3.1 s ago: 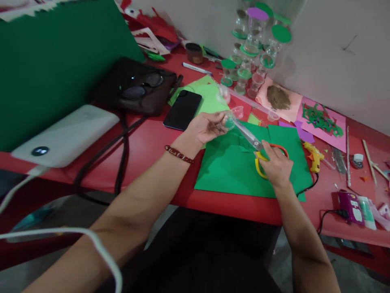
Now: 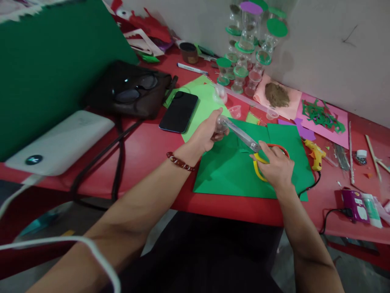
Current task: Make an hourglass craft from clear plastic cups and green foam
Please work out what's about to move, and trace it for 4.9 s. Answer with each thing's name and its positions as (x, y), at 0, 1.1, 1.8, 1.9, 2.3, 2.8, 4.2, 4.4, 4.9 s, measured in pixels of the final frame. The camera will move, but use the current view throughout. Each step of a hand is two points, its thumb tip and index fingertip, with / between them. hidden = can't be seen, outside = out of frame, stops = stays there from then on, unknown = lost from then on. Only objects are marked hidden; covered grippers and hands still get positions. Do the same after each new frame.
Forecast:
small clear plastic cup: (222, 125) hidden (223, 122) (222, 121) (223, 124) (221, 128) (225, 116) stops

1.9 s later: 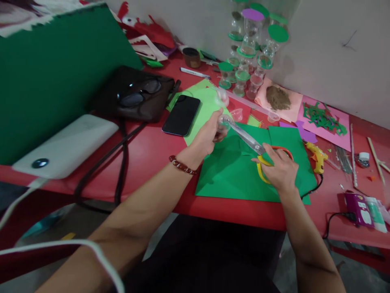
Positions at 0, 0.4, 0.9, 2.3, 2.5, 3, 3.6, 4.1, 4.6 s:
left hand: (224, 104)/(229, 121) (227, 111)/(227, 125) (229, 118)/(228, 133) (235, 128)/(230, 111) (232, 127)/(228, 111) (234, 126)/(226, 111) (235, 125)/(224, 115) (237, 128)/(226, 117) (237, 129)/(228, 117)

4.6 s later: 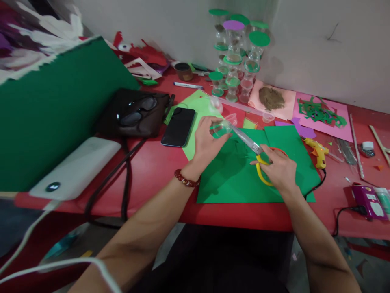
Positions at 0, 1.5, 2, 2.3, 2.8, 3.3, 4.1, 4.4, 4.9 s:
left hand: (232, 133)/(222, 123) (219, 119)/(226, 109) (216, 116)/(227, 116) (218, 117)/(229, 119) (218, 113)/(234, 120) (216, 112)/(225, 127) (216, 112)/(224, 125) (215, 110)/(225, 126) (215, 111)/(223, 130)

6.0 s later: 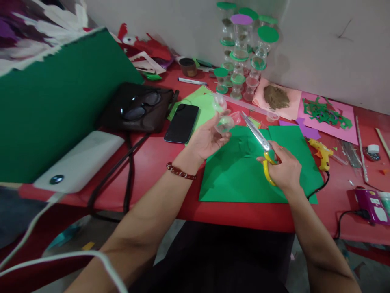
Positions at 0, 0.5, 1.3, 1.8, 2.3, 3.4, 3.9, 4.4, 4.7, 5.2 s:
scissors with yellow and red handles: (267, 147) (262, 148) (260, 150) (261, 150) (261, 149) (263, 149) (261, 151) stops
small clear plastic cup: (224, 125) (224, 124) (224, 130) (225, 130) (222, 130) (224, 129) (225, 135) (222, 131) stops
left hand: (220, 110)/(231, 112) (221, 113)/(232, 110) (226, 111)/(233, 126) (224, 117)/(235, 123) (222, 109)/(227, 128) (220, 111)/(231, 118) (225, 111)/(238, 131) (219, 110)/(230, 127) (219, 109)/(227, 126) (222, 112)/(230, 129)

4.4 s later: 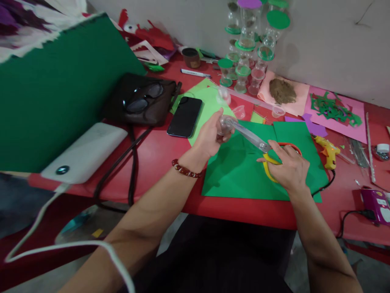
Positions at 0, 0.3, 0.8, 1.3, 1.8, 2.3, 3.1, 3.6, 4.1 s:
scissors with yellow and red handles: (264, 147) (264, 148) (264, 148) (263, 149) (279, 140) (285, 137) (295, 138) (290, 139) (289, 139)
small clear plastic cup: (239, 112) (239, 112) (239, 112) (239, 112) (239, 112) (239, 112) (222, 105) (211, 100) (226, 114)
left hand: (224, 103)/(234, 122) (223, 103)/(232, 120) (227, 106)/(234, 124) (228, 110)/(235, 126) (226, 109)/(239, 117) (237, 122)/(230, 119) (244, 119)/(249, 113) (215, 110)/(210, 93) (233, 126)/(232, 109)
right hand: (265, 152)/(270, 141) (265, 152)/(270, 141) (265, 153)/(269, 142) (265, 153)/(268, 143) (270, 146)/(276, 139) (274, 146)/(276, 140) (289, 135)/(285, 141) (285, 138)/(279, 139) (282, 140)/(278, 138)

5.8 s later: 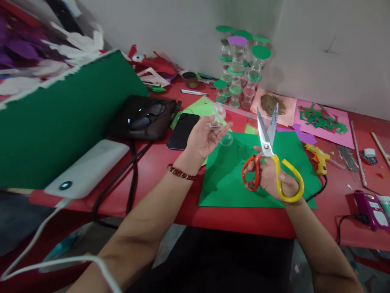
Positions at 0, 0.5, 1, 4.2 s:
scissors with yellow and red handles: (267, 150) (248, 163) (247, 160) (246, 164)
small clear plastic cup: (217, 125) (226, 128) (233, 135) (237, 143)
left hand: (215, 114)/(214, 121) (217, 113)/(229, 126) (227, 122)/(237, 135) (238, 129)/(236, 142)
right hand: (277, 175)/(255, 149) (264, 187)/(239, 165) (263, 172)/(237, 163) (267, 161)/(239, 172)

